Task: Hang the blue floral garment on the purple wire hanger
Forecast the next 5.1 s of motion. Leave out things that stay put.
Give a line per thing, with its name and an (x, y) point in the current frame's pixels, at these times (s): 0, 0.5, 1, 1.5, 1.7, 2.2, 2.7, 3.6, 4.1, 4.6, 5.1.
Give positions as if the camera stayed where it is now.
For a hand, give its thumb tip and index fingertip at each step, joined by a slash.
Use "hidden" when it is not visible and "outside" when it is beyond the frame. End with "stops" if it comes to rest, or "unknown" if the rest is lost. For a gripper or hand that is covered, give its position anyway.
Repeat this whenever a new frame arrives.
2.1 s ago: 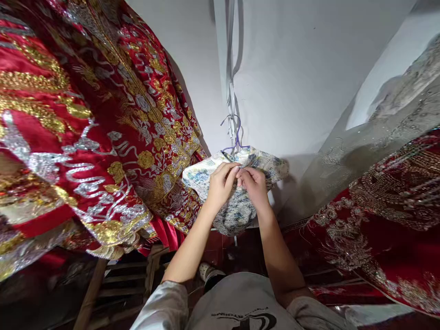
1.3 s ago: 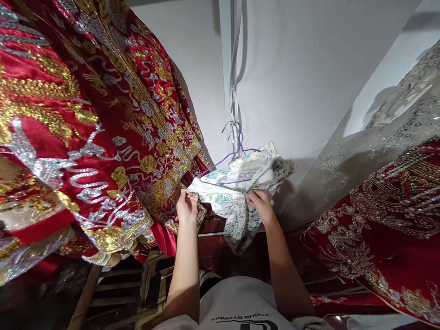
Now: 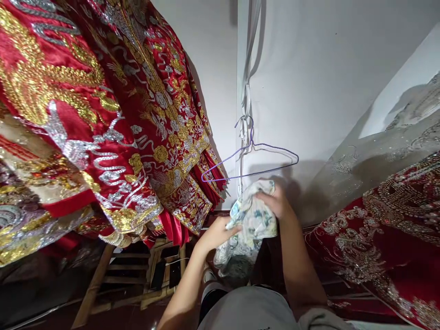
blue floral garment: (247, 227) (234, 212) (243, 200) (239, 213) (254, 210) (260, 205) (268, 188) (239, 195) (226, 197) (233, 191) (236, 194)
purple wire hanger: (252, 158) (252, 158) (252, 158) (260, 160) (256, 158) (249, 155) (272, 139) (254, 150) (244, 156) stops
left hand: (242, 226)/(240, 230) (208, 192)/(204, 194) (207, 200)/(202, 197) (227, 173)/(233, 160) (221, 166)/(231, 159) (220, 162)/(219, 155) (226, 148)/(229, 143) unknown
right hand: (250, 193)/(252, 188) (256, 177)/(259, 179) (259, 179)/(260, 178) (254, 187)/(252, 186) (295, 176)/(308, 161) unknown

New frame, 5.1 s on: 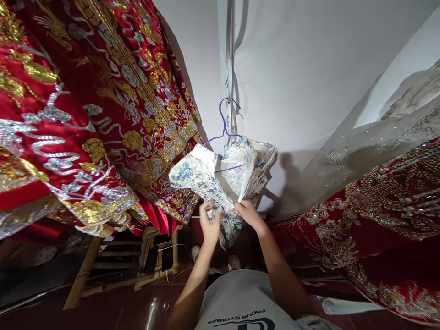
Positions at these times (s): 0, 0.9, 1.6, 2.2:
blue floral garment: (221, 185) (217, 175) (221, 183) (236, 221)
left hand: (218, 209)/(211, 204) (217, 185)/(219, 182) unknown
right hand: (232, 201)/(238, 213) (219, 155)/(218, 166) (227, 194)/(229, 201) (234, 206)/(231, 200)

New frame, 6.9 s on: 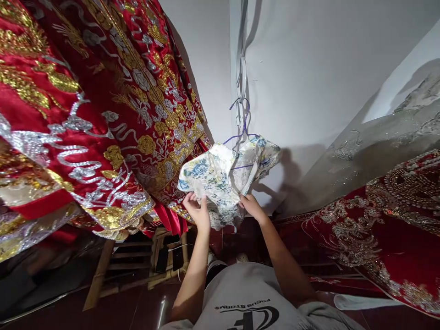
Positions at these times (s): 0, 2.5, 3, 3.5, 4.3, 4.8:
blue floral garment: (225, 182) (264, 187) (251, 216) (238, 209) (236, 193) (253, 192)
purple wire hanger: (243, 145) (243, 145) (243, 145) (243, 145) (256, 151) (248, 149)
right hand: (237, 193)/(242, 205) (249, 187)/(248, 194) (259, 175)/(260, 171) (257, 168)/(254, 170) (262, 186)/(258, 164) (300, 166)/(306, 170)

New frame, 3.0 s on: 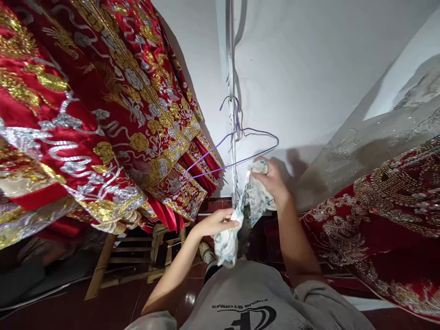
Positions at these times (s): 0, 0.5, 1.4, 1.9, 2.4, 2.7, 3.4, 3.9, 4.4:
blue floral garment: (241, 213) (230, 205) (227, 190) (243, 189) (243, 184) (244, 193) (220, 206) (244, 183) (231, 177)
purple wire hanger: (236, 147) (236, 147) (239, 147) (234, 146) (232, 142) (242, 151) (219, 156) (233, 143) (224, 143)
left hand: (238, 221)/(239, 221) (202, 219)/(200, 212) (199, 153)/(208, 151) (198, 143)/(200, 140) (207, 139)/(209, 142) (235, 146)/(232, 148) (221, 145)/(223, 153) (239, 129)/(239, 132) (223, 141)/(225, 138)
right hand: (249, 172)/(251, 168) (249, 166)/(246, 168) (251, 183)/(248, 162) (290, 164)/(296, 168) (292, 153)/(280, 158) (288, 188)/(283, 190) (261, 203)/(256, 206) (251, 197)/(248, 206) unknown

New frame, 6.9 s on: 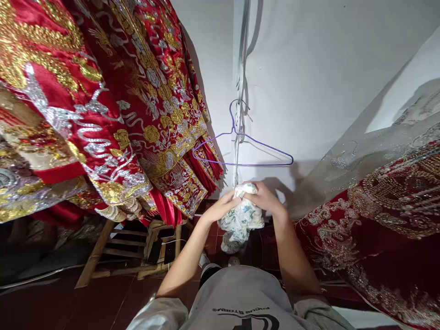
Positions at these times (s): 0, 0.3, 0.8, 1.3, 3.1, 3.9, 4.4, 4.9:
blue floral garment: (241, 215) (237, 213) (231, 196) (229, 185) (231, 174) (234, 240) (236, 191) (227, 176)
purple wire hanger: (239, 148) (239, 148) (239, 148) (239, 144) (217, 123) (250, 156) (253, 140) (234, 140)
left hand: (243, 201)/(245, 196) (224, 210)/(217, 212) (205, 184)/(194, 186) (203, 157)/(205, 156) (219, 104)/(217, 111) (261, 132)/(258, 140) (219, 134)/(223, 135) (213, 139)/(211, 145)
right hand: (243, 194)/(240, 192) (249, 173)/(244, 168) (257, 169)/(255, 169) (248, 171)/(247, 168) unknown

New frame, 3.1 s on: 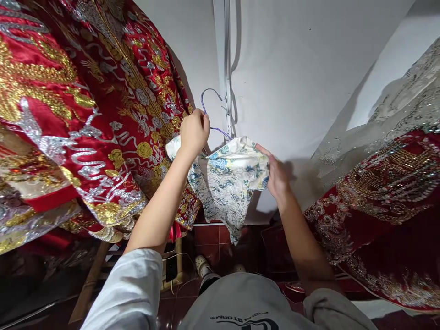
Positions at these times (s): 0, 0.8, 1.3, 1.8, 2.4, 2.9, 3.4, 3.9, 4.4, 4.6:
blue floral garment: (227, 182) (237, 247) (234, 198) (224, 184) (230, 181) (232, 187) (228, 191) (225, 199) (218, 186) (235, 186)
purple wire hanger: (209, 136) (243, 165) (244, 148) (227, 150) (227, 155) stops
left hand: (210, 117)/(208, 123) (250, 141)/(249, 148) (212, 145)/(216, 146) (207, 149)/(206, 155) (211, 175)/(211, 172) (231, 208)/(231, 205) (230, 211)/(230, 214) (222, 181)/(225, 176) (174, 157)/(181, 164) (191, 179)/(193, 188)

